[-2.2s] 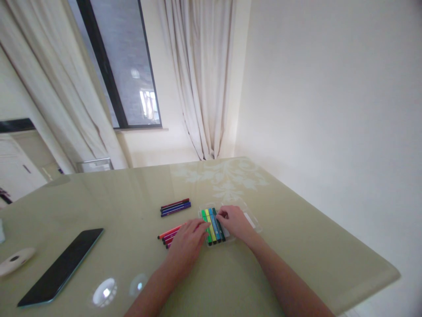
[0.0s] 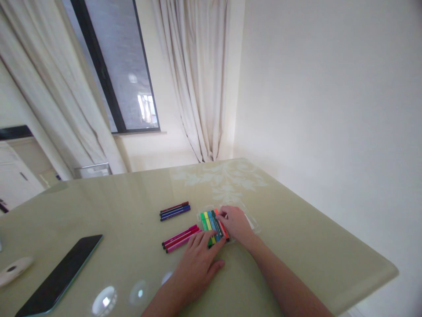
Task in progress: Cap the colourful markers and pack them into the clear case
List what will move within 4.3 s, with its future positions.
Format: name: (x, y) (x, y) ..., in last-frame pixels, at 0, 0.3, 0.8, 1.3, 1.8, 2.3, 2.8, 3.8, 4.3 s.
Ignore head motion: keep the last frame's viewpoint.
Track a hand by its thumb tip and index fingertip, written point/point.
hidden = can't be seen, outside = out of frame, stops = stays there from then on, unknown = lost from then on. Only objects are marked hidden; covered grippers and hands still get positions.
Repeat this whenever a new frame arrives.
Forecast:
pink marker: (179, 244) (179, 244) (179, 244) (179, 244) (179, 244) (191, 236) (215, 217) (225, 226) (225, 225)
left hand: (220, 261)/(227, 237) (224, 262)/(228, 238) (183, 227)/(184, 231) (166, 220)/(169, 213) (168, 223)/(170, 221) (190, 234)/(183, 241) (208, 230)/(209, 229) (216, 252)/(224, 239) (216, 251)/(223, 240)
right hand: (218, 216)/(219, 220) (219, 216)/(222, 226) (218, 212)/(220, 220) (217, 214)/(219, 221) (217, 214)/(219, 220) (224, 207)/(224, 213) (211, 208)/(208, 215) (220, 215)/(220, 214) (220, 214)/(221, 218)

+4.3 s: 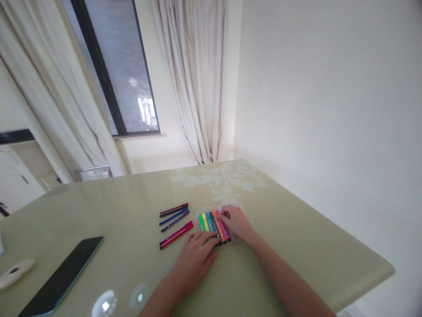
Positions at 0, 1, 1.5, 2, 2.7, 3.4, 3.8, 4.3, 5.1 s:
red marker: (176, 232) (179, 225) (201, 222) (205, 217) (209, 217) (228, 219) (226, 225) stops
magenta marker: (177, 236) (177, 236) (177, 236) (177, 236) (177, 236) (177, 236) (177, 236) (177, 236) (207, 219)
left hand: (215, 252)/(223, 240) (179, 230)/(177, 230) (197, 226)/(197, 226) (202, 228)/(202, 225) (207, 233)/(206, 222) (213, 250)/(218, 235) (213, 249)/(218, 235) (199, 231)/(203, 229) (205, 232)/(205, 225)
right hand: (220, 215)/(220, 219) (217, 213)/(217, 218) (201, 225)/(200, 230) (206, 219)/(205, 218) (210, 213)/(209, 214) (225, 211)/(226, 215) (222, 218)/(224, 219) (224, 219)/(226, 221) (207, 217)/(207, 220)

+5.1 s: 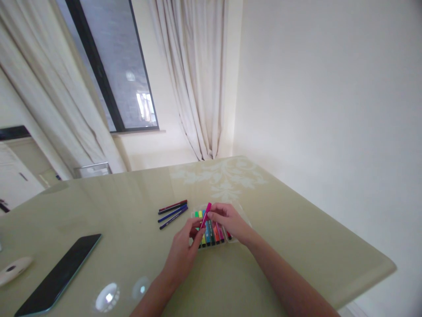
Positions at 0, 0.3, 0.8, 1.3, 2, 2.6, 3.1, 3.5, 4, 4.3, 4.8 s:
magenta marker: (205, 217) (220, 212) (230, 224) (229, 223) (226, 224) stops
purple marker: (173, 218) (173, 218) (173, 218) (173, 218) (173, 218) (178, 217) (207, 215) (236, 212) (232, 222) (231, 224) (225, 228)
left hand: (205, 229)/(205, 222) (210, 241)/(213, 228) (211, 246)/(216, 232) (211, 246)/(217, 232) (211, 247)/(217, 232) (170, 224)/(170, 224) (202, 229)/(204, 226) (211, 246)/(214, 233) (211, 246)/(214, 232) (212, 244)/(213, 234) (167, 221)/(166, 216)
right hand: (206, 215)/(206, 217) (220, 199)/(219, 202) (225, 214)/(227, 215) (228, 211)/(228, 213) (231, 224)/(226, 221) (222, 210)/(220, 210) (208, 210)/(208, 215) (231, 205)/(233, 207) (230, 214)/(231, 213) (230, 216)/(234, 216) (223, 209)/(227, 212)

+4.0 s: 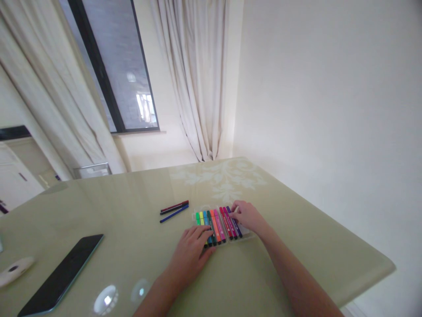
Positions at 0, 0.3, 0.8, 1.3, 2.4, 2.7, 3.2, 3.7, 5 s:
clear plastic marker case: (222, 225) (222, 225) (222, 225) (222, 225) (219, 227) (219, 226) (216, 228) (210, 232) (210, 234)
purple marker: (235, 222) (234, 223) (224, 223) stops
blue marker: (174, 214) (174, 214) (178, 210) (190, 214) (236, 219) (234, 221) (232, 224) (224, 224) (224, 224)
black marker: (174, 209) (174, 209) (174, 209) (174, 209) (174, 209) (174, 209) (174, 209) (177, 213) (233, 210)
left hand: (213, 246)/(215, 233) (214, 244)/(215, 234) (169, 221)/(167, 217) (183, 218)/(185, 216) (211, 240)/(212, 233) (210, 240)/(212, 232) (208, 235)/(207, 238) (168, 221)/(169, 215) (196, 227)/(198, 223)
right hand: (231, 215)/(232, 213) (232, 216)/(235, 216) (224, 209)/(228, 212) (211, 222)/(212, 225) (234, 213)/(232, 219) (232, 215)/(232, 220) (229, 217)/(233, 216) (223, 218)/(226, 222) (229, 203)/(225, 207)

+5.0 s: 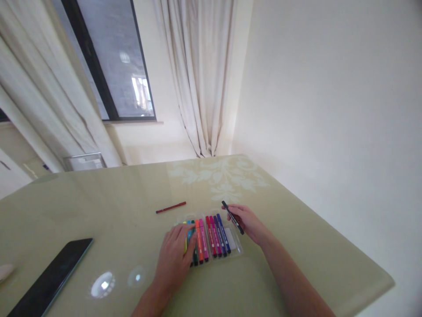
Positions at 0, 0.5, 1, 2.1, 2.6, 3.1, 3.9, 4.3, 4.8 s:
black marker: (233, 217) (230, 232) (229, 234) (220, 227) stops
brown marker: (171, 208) (171, 208) (176, 218) (177, 217) (177, 217) (176, 216) (176, 214) (176, 214) (174, 219)
left hand: (193, 234)/(195, 227) (164, 223)/(164, 210) (166, 223)/(166, 223) (178, 226)/(170, 222) (178, 226)/(170, 222) (178, 226)/(174, 227) (195, 230)/(195, 218) (189, 229)/(196, 221) (167, 227)/(177, 215)
right hand: (228, 208)/(224, 210) (226, 223)/(223, 224) (226, 224)/(227, 225) (214, 214)/(214, 217) (208, 219)/(208, 220) (208, 218)/(204, 218) (204, 222)/(200, 221) (198, 228)/(193, 221) (206, 220)/(200, 213)

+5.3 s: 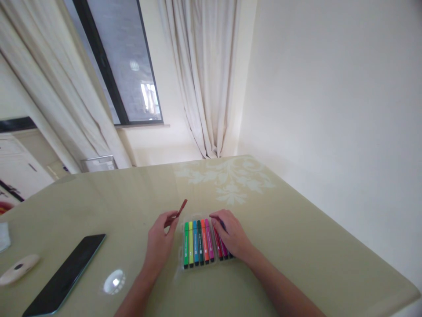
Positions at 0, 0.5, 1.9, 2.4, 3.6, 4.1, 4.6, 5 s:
clear plastic marker case: (212, 240) (212, 240) (205, 232) (205, 232) (205, 232) (204, 233) stops
brown marker: (179, 212) (215, 219) (229, 228) (228, 228) (227, 229) (222, 232) (222, 232) hidden
left hand: (178, 218)/(178, 214) (200, 232)/(203, 227) (197, 235)/(201, 229) (196, 235)/(201, 229) (197, 236)/(201, 229) (183, 225)/(179, 219) (186, 232)/(192, 213) (212, 259)/(212, 230)
right hand: (213, 219)/(208, 219) (218, 214)/(212, 212) (227, 219)/(227, 217) (229, 221)/(226, 216) (228, 223)/(227, 217) (230, 215)/(229, 215) (222, 217)/(218, 217) (220, 220)/(215, 218)

